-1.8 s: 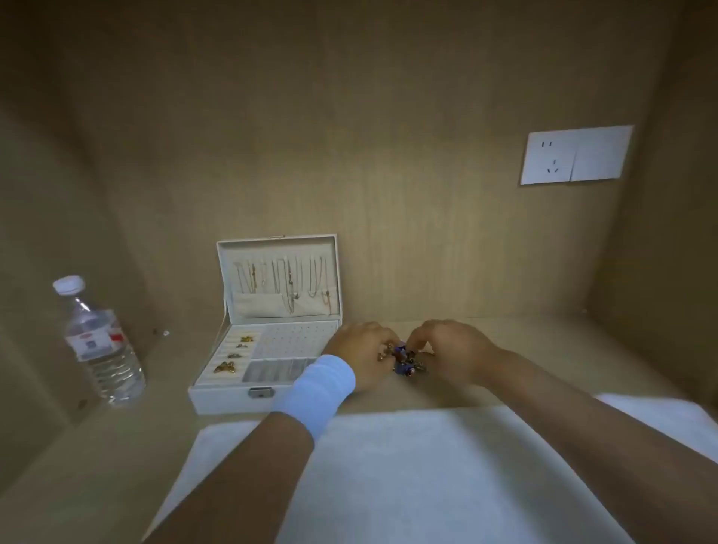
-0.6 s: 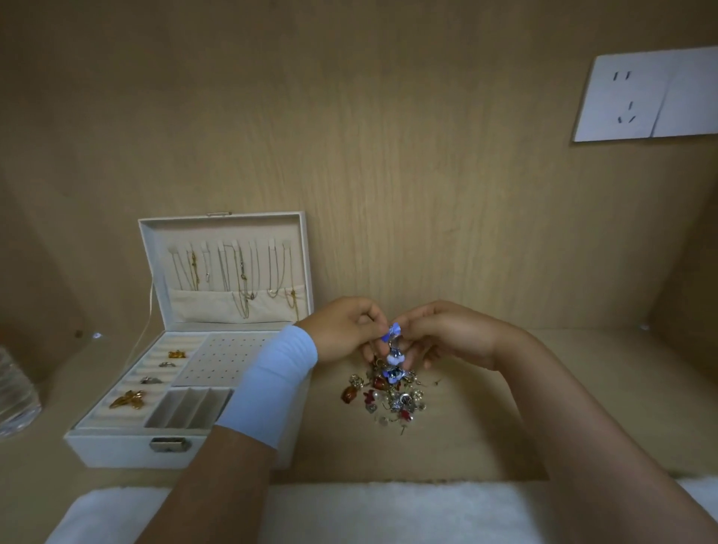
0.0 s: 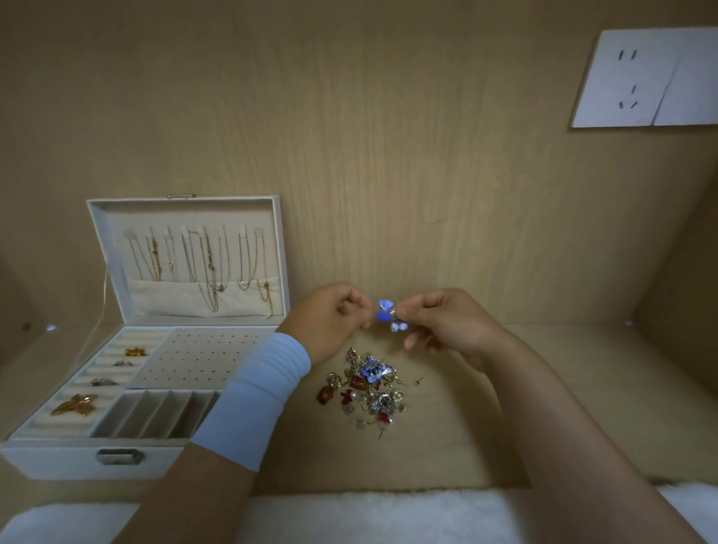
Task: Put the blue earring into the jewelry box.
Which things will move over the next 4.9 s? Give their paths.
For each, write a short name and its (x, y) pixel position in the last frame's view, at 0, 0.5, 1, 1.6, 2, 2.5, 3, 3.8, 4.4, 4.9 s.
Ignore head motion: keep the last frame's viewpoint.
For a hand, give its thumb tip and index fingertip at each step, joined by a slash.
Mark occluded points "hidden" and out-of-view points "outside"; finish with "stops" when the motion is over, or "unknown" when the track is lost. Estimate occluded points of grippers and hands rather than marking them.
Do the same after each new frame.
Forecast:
blue flower earring: (389, 315) (426, 334) (400, 334) (368, 335) (368, 335) (355, 331) (344, 335) stops
blue flower earring: (374, 370) (375, 365) (379, 340) (362, 312) (390, 312) (375, 317) (366, 328) (361, 334) stops
left hand: (368, 313)/(371, 313) (368, 371)/(374, 357) (360, 345)/(359, 337) (350, 307)/(348, 301) (359, 314)/(366, 320) (342, 333)/(350, 334) (336, 322)/(343, 322) (331, 329)/(343, 325) (331, 320)/(343, 319) (331, 398)/(333, 381)
right hand: (397, 312)/(394, 317) (433, 326)/(428, 338) (371, 326)/(371, 328) (357, 316)/(351, 307) (393, 312)/(388, 307) (389, 320)/(381, 322) (365, 324)/(369, 331) (371, 332)/(364, 334) (375, 320)/(360, 324) (345, 381)/(352, 376)

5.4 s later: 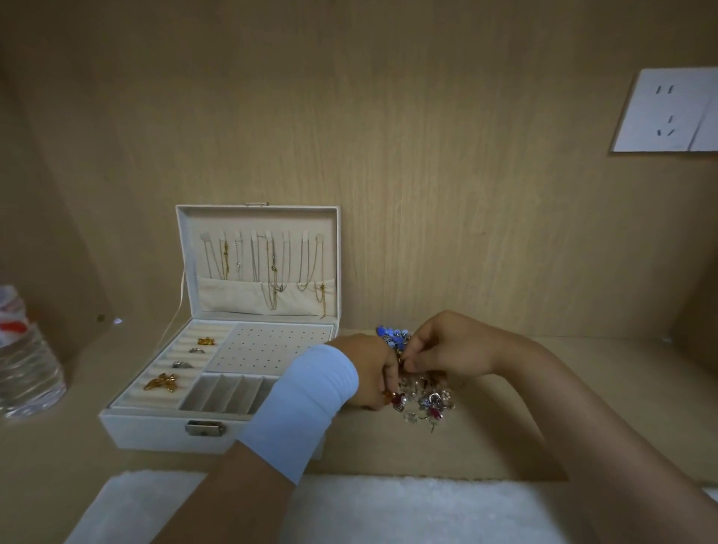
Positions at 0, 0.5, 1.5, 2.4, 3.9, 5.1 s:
amber stone earring: (404, 366) (431, 317) (421, 332) (433, 336) (434, 338) (439, 333)
amber stone earring: (378, 392) (378, 392) (388, 410) (401, 320) hidden (425, 330)
left hand: (381, 399)/(396, 393) (385, 354)/(404, 342) (398, 398)/(399, 386) (402, 319)/(409, 319) (387, 334)/(389, 335) (431, 336)/(437, 329)
right hand: (405, 366)/(407, 370) (432, 310)/(426, 319) (424, 323)/(416, 336) (428, 322)/(445, 343) (449, 332)/(455, 337) (443, 341)/(438, 332)

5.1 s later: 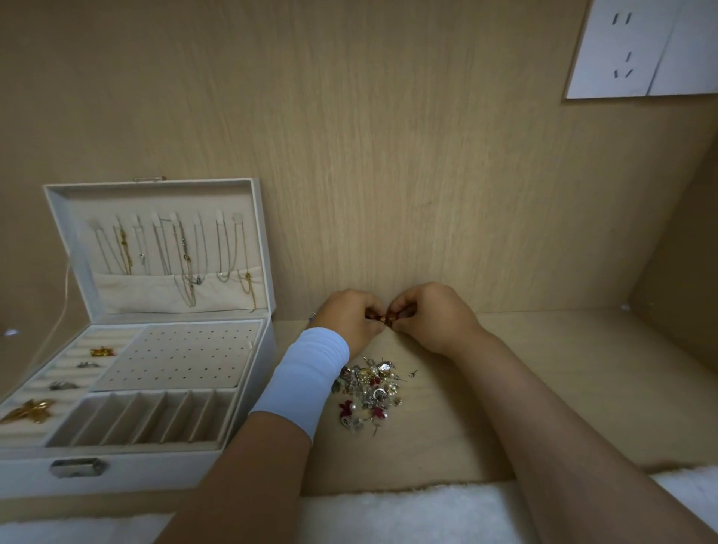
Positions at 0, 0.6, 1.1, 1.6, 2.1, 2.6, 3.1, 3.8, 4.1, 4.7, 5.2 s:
small red stud earring: hidden hidden (337, 367) (351, 324) (342, 348) (340, 341) (348, 318) (374, 309) (425, 318) (398, 320) hidden
small red stud earring: hidden hidden hidden (371, 383) (371, 383) (369, 381) (368, 319) (420, 304) (432, 318) hidden hidden
left hand: (379, 323)/(387, 314) (327, 350)/(339, 345) (329, 369)/(336, 363) (349, 333)/(346, 321) (343, 335)/(345, 342) (338, 332)/(344, 339) (345, 305)/(348, 314) (370, 312)/(374, 311) (424, 327)/(428, 324) (394, 322)/(408, 315) (370, 299)/(388, 287)
right hand: (393, 327)/(388, 318) (362, 343)/(356, 349) (342, 370)/(341, 368) (341, 319)/(355, 337) (375, 389)/(359, 380) (370, 388)/(366, 380) (377, 338)/(364, 321) (423, 309)/(421, 304) (430, 324)/(425, 324) (413, 338)/(407, 321) (418, 314)/(410, 311)

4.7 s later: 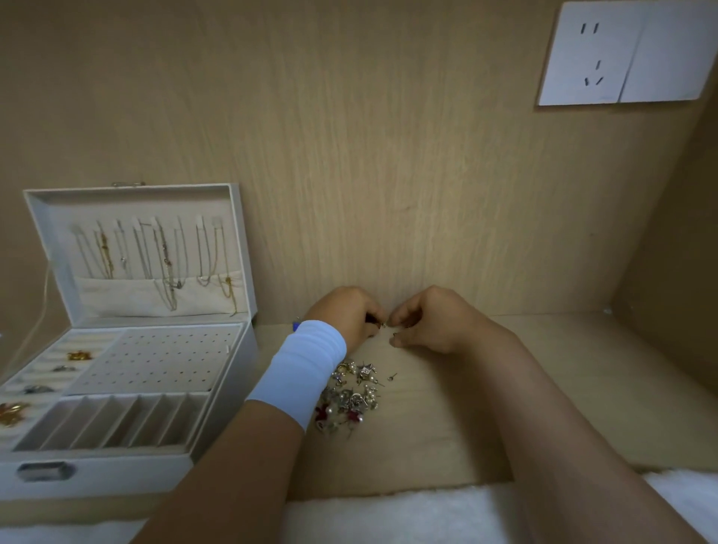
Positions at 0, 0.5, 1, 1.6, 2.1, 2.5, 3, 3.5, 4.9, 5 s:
small gold hoop earring: hidden hidden hidden (299, 388) (306, 353) (300, 330) (294, 298) hidden (300, 360) (299, 360)
small gold hoop earring: hidden hidden hidden hidden (340, 386) (320, 317) (315, 297) (308, 354) (316, 352) (317, 352)
left hand: (375, 326)/(390, 319) (350, 303)/(369, 291) (295, 362)/(310, 361) (294, 370)/(301, 378) (312, 349)/(327, 347) (310, 324)/(310, 323) (308, 296)/(304, 294) (285, 312)/(291, 312) (307, 358)/(308, 350) (306, 355)/(306, 352)
right hand: (395, 342)/(389, 325) (399, 318)/(392, 315) (338, 354)/(325, 356) (360, 353)/(339, 359) (344, 391)/(341, 380) (335, 321)/(320, 315) (309, 307)/(308, 296) (316, 350)/(314, 351) (317, 354)/(315, 358) (320, 339)/(324, 349)

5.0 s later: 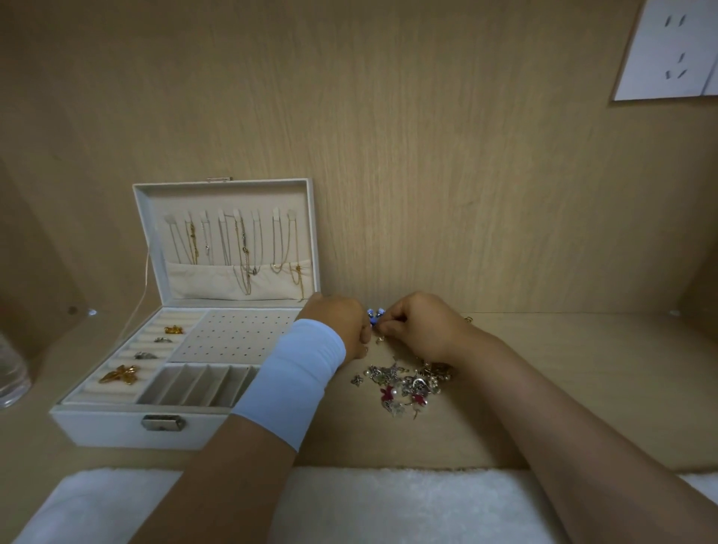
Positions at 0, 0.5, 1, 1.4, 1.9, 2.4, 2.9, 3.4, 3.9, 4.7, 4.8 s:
small silver earring: hidden hidden hidden (389, 408) (387, 374) (397, 312) (389, 322) (386, 354) (372, 356) (388, 305) (388, 298)
small silver earring: hidden hidden hidden hidden hidden hidden hidden (406, 388) (394, 376) (397, 306) (397, 299)
left hand: (366, 341)/(364, 338) (353, 326)/(361, 327) (361, 377)/(363, 371) (363, 366)/(365, 364) (373, 392)/(375, 386) (408, 330)/(400, 313) (399, 339)/(388, 325) (389, 345)/(393, 352) (375, 343)/(380, 347) (390, 307)/(392, 303) (385, 296)/(387, 291)
right hand: (380, 326)/(383, 336) (380, 331)/(378, 335) (380, 357)/(373, 358) (395, 413)/(385, 399) (396, 367)/(394, 364) (388, 315)/(393, 308) (385, 320)/(378, 303) (408, 388)/(401, 379) (393, 372)/(391, 369) (395, 314)/(390, 313) (399, 301)/(395, 305)

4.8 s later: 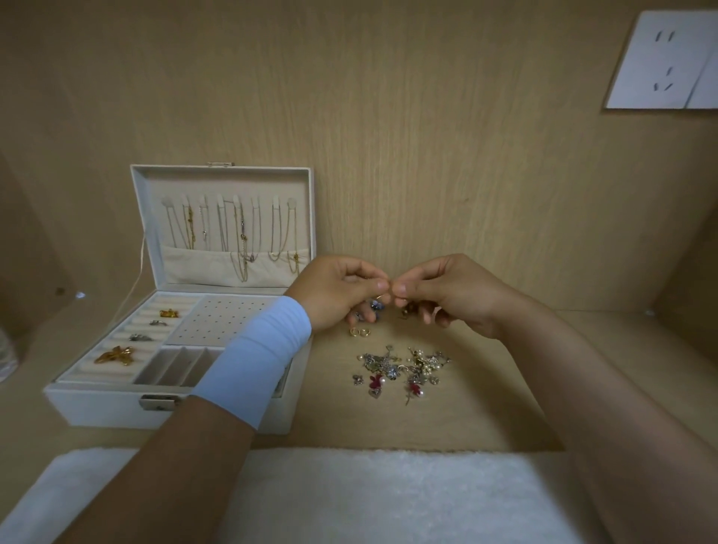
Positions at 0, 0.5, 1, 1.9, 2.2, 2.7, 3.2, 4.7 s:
small silver earring: (386, 287) (407, 321) (398, 328) (398, 328) hidden hidden hidden hidden
small silver earring: (395, 288) (413, 320) (411, 321) (405, 325) hidden hidden hidden hidden
left hand: (382, 285)/(385, 281) (402, 326)/(404, 325) (391, 325)/(396, 317) (382, 335)/(392, 334) (396, 364)/(403, 357) (384, 350)/(392, 346) (368, 356)/(382, 346) (382, 354)/(388, 355)
right hand: (395, 290)/(392, 294) (411, 323)/(413, 323) (416, 321)/(413, 314) (417, 308)/(409, 308) (423, 360)/(411, 351) (409, 349)/(402, 348) (401, 360)/(389, 355) (394, 367)/(386, 363)

